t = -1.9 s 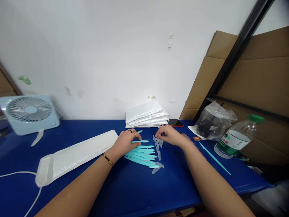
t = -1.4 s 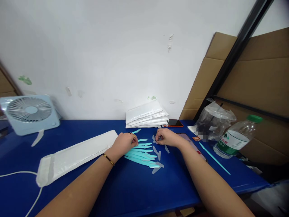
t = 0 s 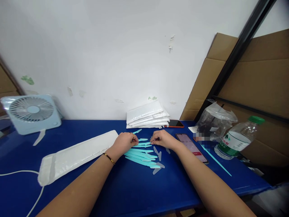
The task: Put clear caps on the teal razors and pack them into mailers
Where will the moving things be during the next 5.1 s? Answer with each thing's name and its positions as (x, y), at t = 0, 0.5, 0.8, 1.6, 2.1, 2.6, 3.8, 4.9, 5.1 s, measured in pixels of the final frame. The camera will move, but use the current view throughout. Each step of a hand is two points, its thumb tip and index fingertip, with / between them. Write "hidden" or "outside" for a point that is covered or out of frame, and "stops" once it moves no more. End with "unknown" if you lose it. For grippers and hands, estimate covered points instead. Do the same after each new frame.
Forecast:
teal razor: hidden (139, 146) (137, 142) (136, 138) hidden hidden hidden hidden hidden
teal razor: hidden hidden hidden (139, 150) (138, 145) (136, 141) hidden hidden hidden
right hand: (151, 143)/(150, 143) (154, 137)/(152, 136) (157, 139)/(154, 139) (155, 145)/(152, 145) (155, 145)/(153, 144) (148, 143)/(146, 142) (153, 145)/(151, 146) (152, 147)/(152, 145) (152, 148)/(152, 146)

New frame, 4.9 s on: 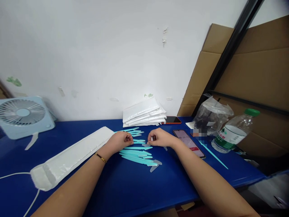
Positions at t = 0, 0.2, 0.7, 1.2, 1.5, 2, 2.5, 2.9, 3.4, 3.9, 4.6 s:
left hand: (134, 143)/(131, 144) (133, 142)/(130, 143) (135, 142)/(133, 143) (136, 146)/(135, 147) (134, 143)/(133, 144) (135, 143)/(133, 143) (135, 148)/(136, 149) (135, 145)/(135, 146) stops
right hand: (149, 145)/(149, 143) (149, 146)/(149, 144) (146, 143)/(145, 143) (164, 145)/(161, 143) (155, 141)/(153, 141) (149, 139)/(148, 140) (157, 137)/(152, 137) (156, 139)/(154, 140) (155, 141)/(153, 140) (152, 144)/(151, 144) (148, 147)/(147, 145)

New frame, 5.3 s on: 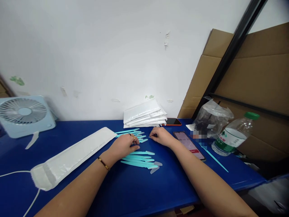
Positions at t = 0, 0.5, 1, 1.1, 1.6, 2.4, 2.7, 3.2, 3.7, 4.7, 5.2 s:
teal razor: hidden (138, 150) (138, 150) (138, 150) (138, 150) (132, 139) (129, 135) (130, 133) (132, 134) (128, 135) (131, 135)
clear razor cap: (151, 136) (154, 139) (155, 139) (155, 139) (154, 139) (154, 132) (150, 129) (163, 122) (143, 132) (138, 135) (140, 134)
left hand: (139, 148)/(139, 146) (138, 149)/(137, 150) (138, 149)/(138, 150) (138, 149)/(138, 150) (138, 149)/(138, 151) (133, 140)/(131, 140) (133, 135)/(132, 137) (134, 133)/(133, 135) (136, 134)/(135, 137) (130, 136)/(129, 135) (134, 136)/(131, 136)
right hand: (152, 137)/(150, 138) (155, 140)/(154, 139) (167, 135)/(169, 133) (167, 135)/(170, 134) (156, 138)/(157, 136) (153, 137)/(152, 134) (152, 129)/(155, 128) (163, 120)/(163, 120) (148, 133)/(147, 130) (143, 137)/(141, 135) (145, 136)/(143, 135)

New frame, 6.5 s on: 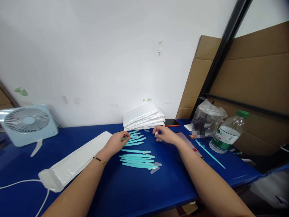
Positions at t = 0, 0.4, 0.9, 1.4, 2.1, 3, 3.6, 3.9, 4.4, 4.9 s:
clear razor cap: (158, 164) (158, 164) (158, 164) (158, 164) (158, 164) (158, 164) (158, 164) (158, 164) (158, 164) (154, 160)
teal razor: hidden hidden (138, 147) (137, 147) (136, 142) hidden hidden hidden hidden hidden
clear razor cap: (156, 134) (154, 136) (153, 137) (151, 139) (145, 139) hidden hidden hidden hidden hidden
left hand: (131, 137)/(130, 137) (141, 160)/(141, 153) (138, 150)/(138, 151) (138, 151)/(135, 153) (138, 143)/(136, 145) (135, 155)/(137, 156) (132, 147)/(135, 147) (133, 146)/(135, 146) (132, 146)/(134, 146) (139, 157)/(138, 159)
right hand: (158, 137)/(154, 135) (153, 137)/(153, 136) (154, 137)/(153, 136) (153, 139)/(153, 138) (148, 140)/(149, 139) (154, 137)/(151, 136) (149, 135)/(151, 135) (150, 133)/(152, 133) (150, 144)/(151, 141) (158, 159)/(156, 160)

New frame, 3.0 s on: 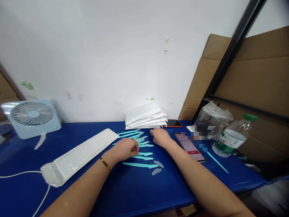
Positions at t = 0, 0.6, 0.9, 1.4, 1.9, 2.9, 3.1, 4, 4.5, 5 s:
clear razor cap: (156, 172) (156, 172) (156, 172) (156, 172) (156, 172) (156, 172) (156, 172) (155, 172) (155, 149) (153, 133)
clear razor cap: (158, 163) (158, 163) (158, 163) (158, 163) (155, 159) (152, 155) (149, 156) hidden hidden hidden
teal razor: (140, 165) (140, 165) (140, 165) (140, 165) (140, 165) (140, 165) (140, 165) (143, 164) (139, 156) (139, 141)
left hand: (137, 153)/(138, 154) (134, 146)/(136, 146) (134, 145)/(136, 144) (134, 145)/(135, 145) (140, 156)/(139, 158) (139, 156)/(138, 156) (139, 156)/(138, 156) (142, 168)/(141, 163) (136, 156)/(136, 159) (140, 142)/(138, 145)
right hand: (156, 136)/(153, 135) (151, 134)/(153, 134) (153, 133)/(155, 132) (152, 144)/(152, 140) (159, 159)/(157, 160) (157, 156)/(156, 154) (155, 157)/(154, 155) (159, 173)/(155, 169) (158, 150)/(158, 149) (156, 130)/(158, 131)

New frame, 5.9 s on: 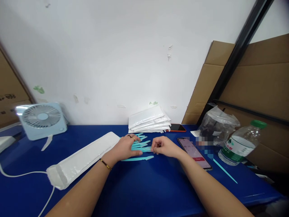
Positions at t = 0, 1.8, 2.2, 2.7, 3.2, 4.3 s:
white padded mailer: (84, 159) (84, 159) (84, 159) (84, 159) (110, 164) (137, 159)
bunch of teal razors: (140, 148) (156, 190) (157, 195) hidden outside (179, 180)
left hand: (142, 153)/(140, 140) (145, 162)/(148, 153) (144, 172)/(144, 165) (147, 200)/(151, 199) (94, 170)/(95, 160) (128, 167)/(140, 154)
right hand: (151, 150)/(153, 150) (150, 163)/(147, 155) (159, 176)/(155, 170) outside (162, 200)/(167, 195) (180, 177)/(180, 175)

